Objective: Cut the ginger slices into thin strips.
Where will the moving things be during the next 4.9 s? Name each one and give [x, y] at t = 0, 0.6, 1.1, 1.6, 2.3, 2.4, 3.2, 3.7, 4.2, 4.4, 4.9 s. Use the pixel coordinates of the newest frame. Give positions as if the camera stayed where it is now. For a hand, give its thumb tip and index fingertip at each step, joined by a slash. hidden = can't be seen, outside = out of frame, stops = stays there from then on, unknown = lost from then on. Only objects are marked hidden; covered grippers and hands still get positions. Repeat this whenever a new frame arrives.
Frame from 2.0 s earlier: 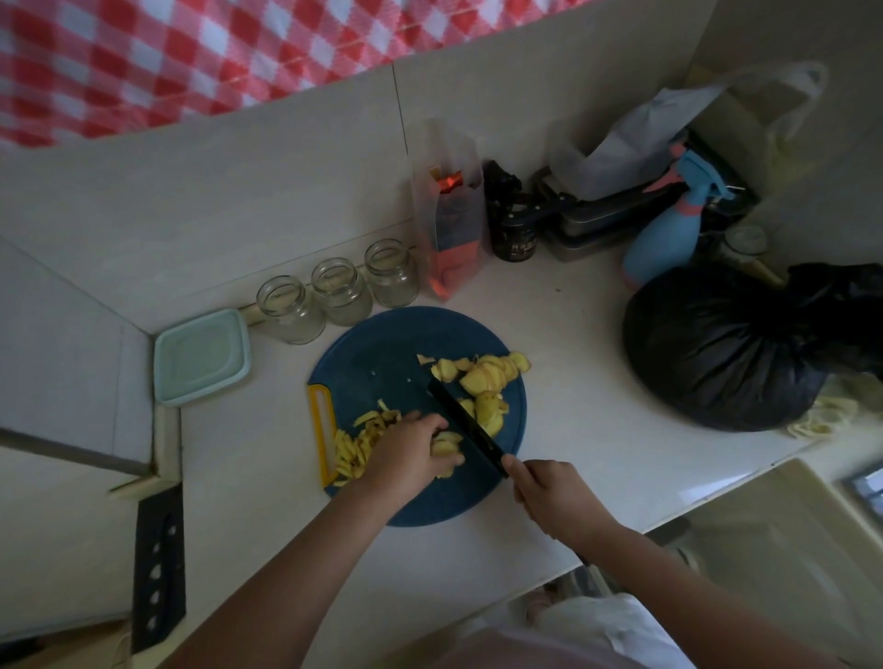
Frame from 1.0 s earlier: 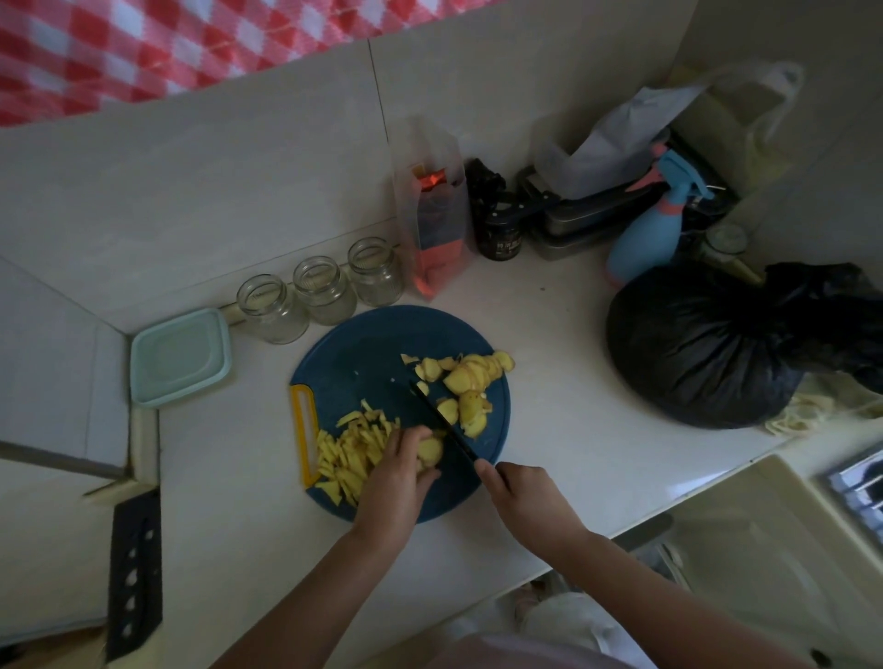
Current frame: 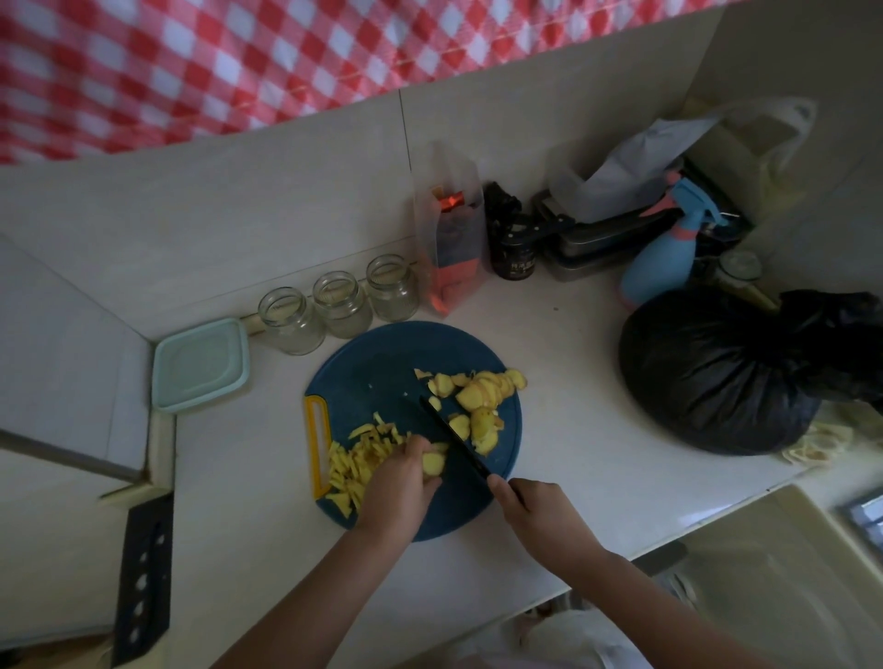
left hand: [442, 470]/[430, 442] [439, 448]/[435, 416] [453, 456]/[441, 433] [436, 489]/[423, 458] [426, 456]/[426, 453] [438, 441]/[440, 444] [438, 469]/[431, 460] [448, 476]/[438, 465] [447, 468]/[443, 472] stops
right hand: [490, 474]/[514, 520] [495, 471]/[516, 517] [497, 472]/[518, 519] [495, 470]/[514, 514] [495, 470]/[514, 515] [495, 471]/[514, 516] [480, 486]/[510, 524] [489, 504]/[516, 529] [490, 488]/[518, 526] stops

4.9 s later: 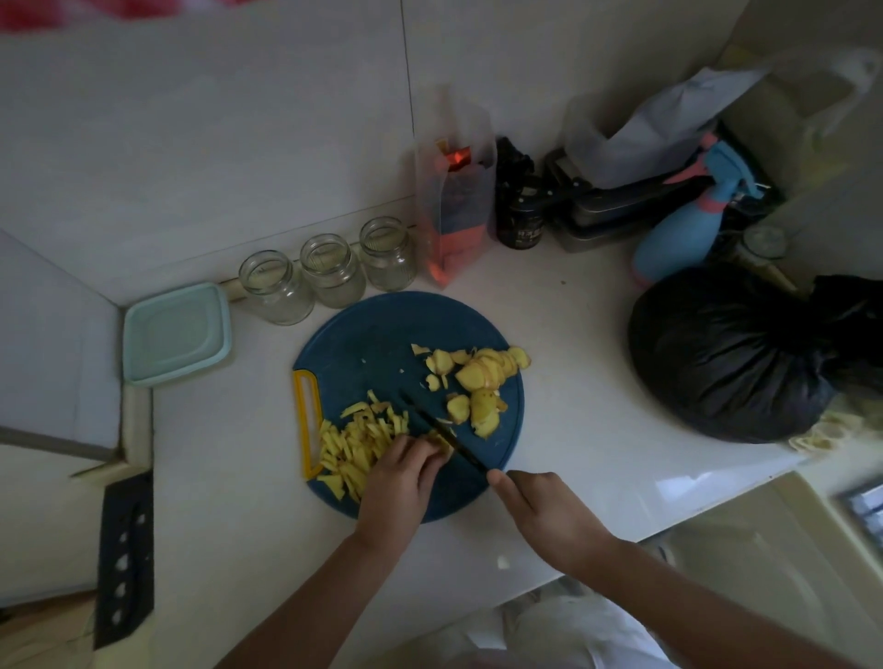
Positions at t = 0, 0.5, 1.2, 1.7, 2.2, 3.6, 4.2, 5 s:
black kitchen knife: [477, 465] [477, 465] [468, 465] [452, 452] [472, 457] [460, 458] [443, 433] [467, 459]
right hand: [488, 471]/[522, 515] [488, 468]/[525, 513] [473, 465]/[500, 515] [459, 452]/[474, 500] [483, 461]/[506, 511] [469, 463]/[486, 513] [446, 436]/[459, 483] [474, 459]/[492, 508]

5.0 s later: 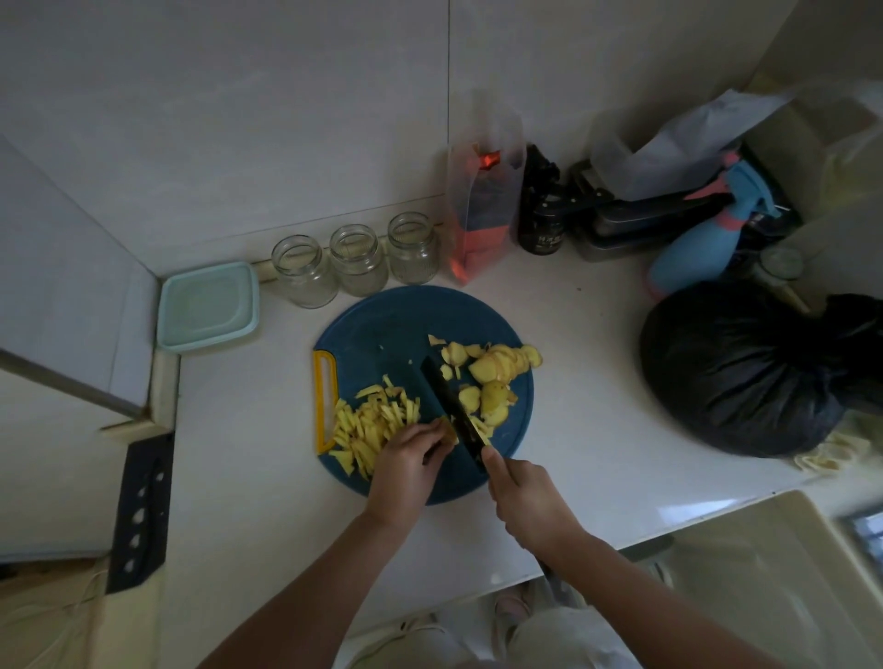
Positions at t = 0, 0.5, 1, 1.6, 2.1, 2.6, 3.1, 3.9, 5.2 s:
black kitchen knife: [475, 444] [475, 443] [470, 443] [464, 443] [458, 435] [461, 429] [458, 431] [457, 444] [463, 451]
left hand: [449, 453]/[447, 430] [448, 454]/[446, 430] [448, 452]/[447, 434] [449, 451]/[446, 437] [445, 452]/[445, 438] [444, 450]/[446, 436] [446, 453]/[443, 443] [444, 451]/[442, 451] [442, 459]/[444, 452]
right hand: [482, 444]/[495, 493] [481, 442]/[496, 492] [474, 443]/[494, 493] [470, 451]/[485, 502] [461, 441]/[471, 488] [470, 425]/[484, 470] [465, 436]/[483, 484] [462, 449]/[470, 494] [471, 448]/[483, 499]

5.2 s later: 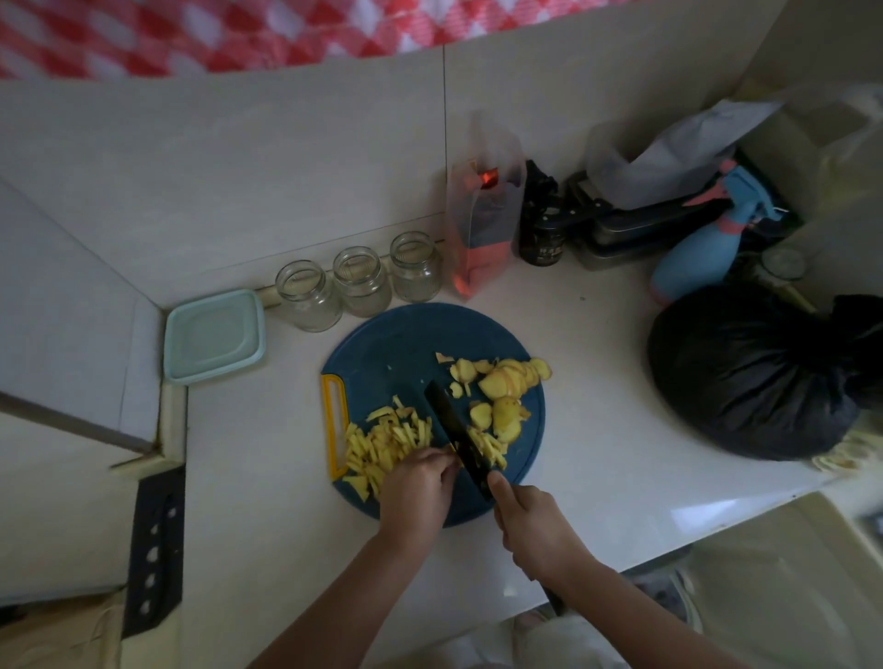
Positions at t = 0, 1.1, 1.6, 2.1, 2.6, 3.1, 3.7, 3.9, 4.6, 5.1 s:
black kitchen knife: [480, 472] [465, 459] [508, 436] [540, 431] [539, 428] [534, 439] [505, 436] [496, 444] [558, 397] [557, 385]
stack of ginger slices: [479, 448] [481, 450] [481, 453] [472, 454] [469, 451] [431, 462] [431, 465] stops
left hand: [457, 479]/[459, 471] [456, 488]/[454, 484] [464, 448]/[465, 433] [495, 463]/[491, 448] [518, 470]/[519, 444] [448, 455]/[448, 445] [418, 425]/[422, 408] [415, 435]/[413, 369] [429, 401]/[416, 373] [470, 372]/[462, 370]
right hand: [488, 468]/[503, 520] [476, 458]/[478, 512] [516, 429]/[518, 483] [548, 423]/[550, 476] [548, 418]/[550, 474] [542, 431]/[547, 488] [513, 437]/[534, 491] [483, 450]/[512, 462] [564, 393]/[594, 439] [564, 389]/[578, 438]

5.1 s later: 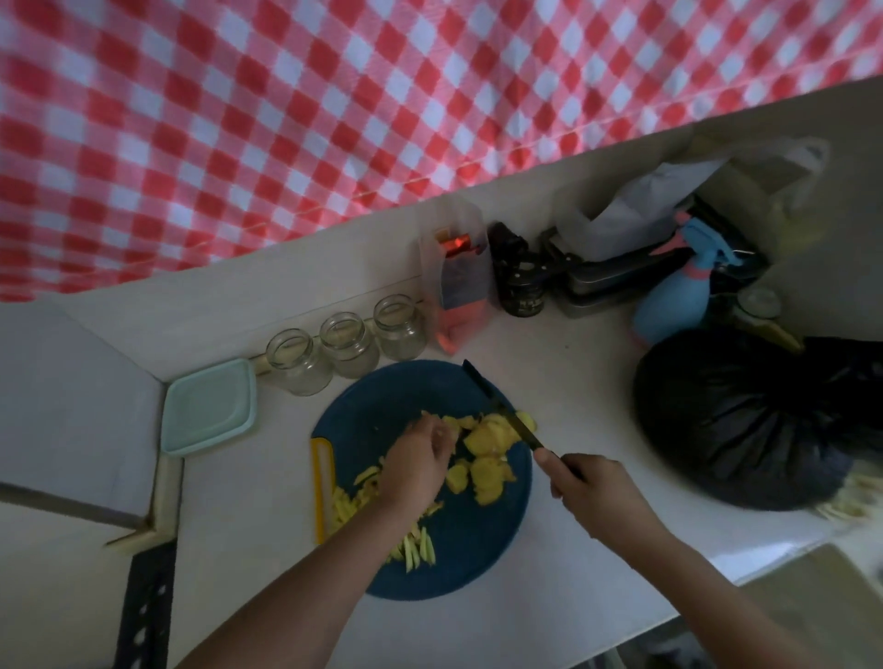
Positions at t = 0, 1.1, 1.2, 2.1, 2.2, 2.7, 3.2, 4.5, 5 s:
black kitchen knife: [533, 441] [555, 439] [556, 439] [546, 456] [536, 462] [505, 532] [497, 532] [489, 529] [486, 540]
stack of ginger slices: [486, 439] [491, 438] [490, 439] [477, 438] [469, 444] [449, 491] stops
left hand: [452, 430]/[445, 428] [491, 479]/[498, 452] [491, 471]/[495, 451] [476, 447]/[474, 433] [473, 447]/[461, 436] [450, 486]/[443, 500] [440, 487]/[434, 487] [456, 524]/[448, 509] [453, 525]/[446, 510]
right hand: [538, 447]/[558, 496] [559, 443]/[569, 495] [563, 445]/[571, 496] [554, 461]/[565, 513] [545, 467]/[555, 520] [514, 534]/[535, 596] [507, 537]/[530, 593] [496, 532]/[524, 587] [509, 569]/[512, 583]

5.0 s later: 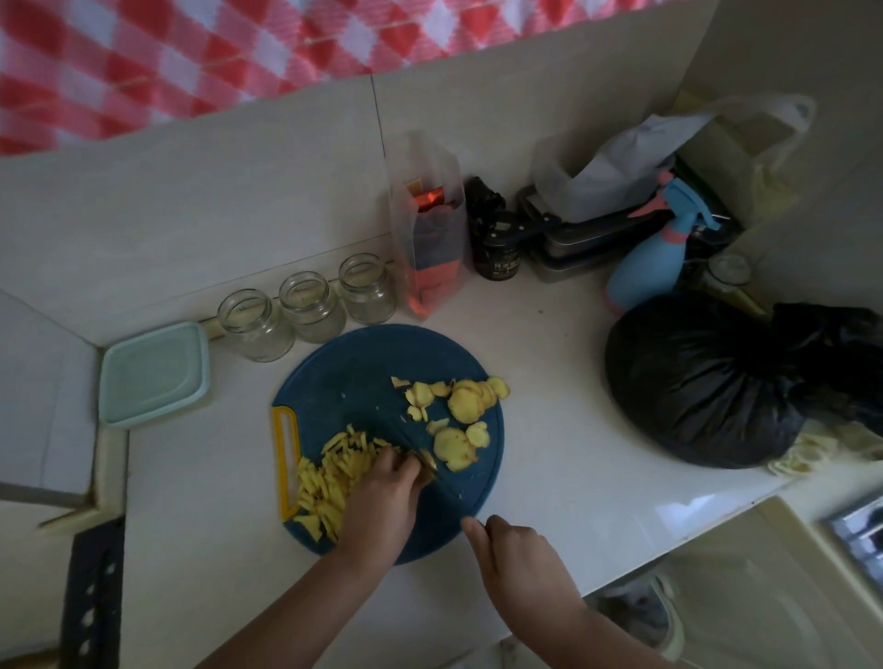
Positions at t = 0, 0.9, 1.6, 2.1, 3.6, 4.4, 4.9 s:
black kitchen knife: [459, 508] [449, 474] [449, 507] [430, 480] [442, 493] [438, 492] [438, 499]
right hand: [484, 537]/[484, 548] [455, 473]/[474, 528] [458, 522]/[473, 553] [433, 487]/[449, 520] [446, 500]/[470, 550] [446, 497]/[479, 551] [442, 501]/[457, 555]

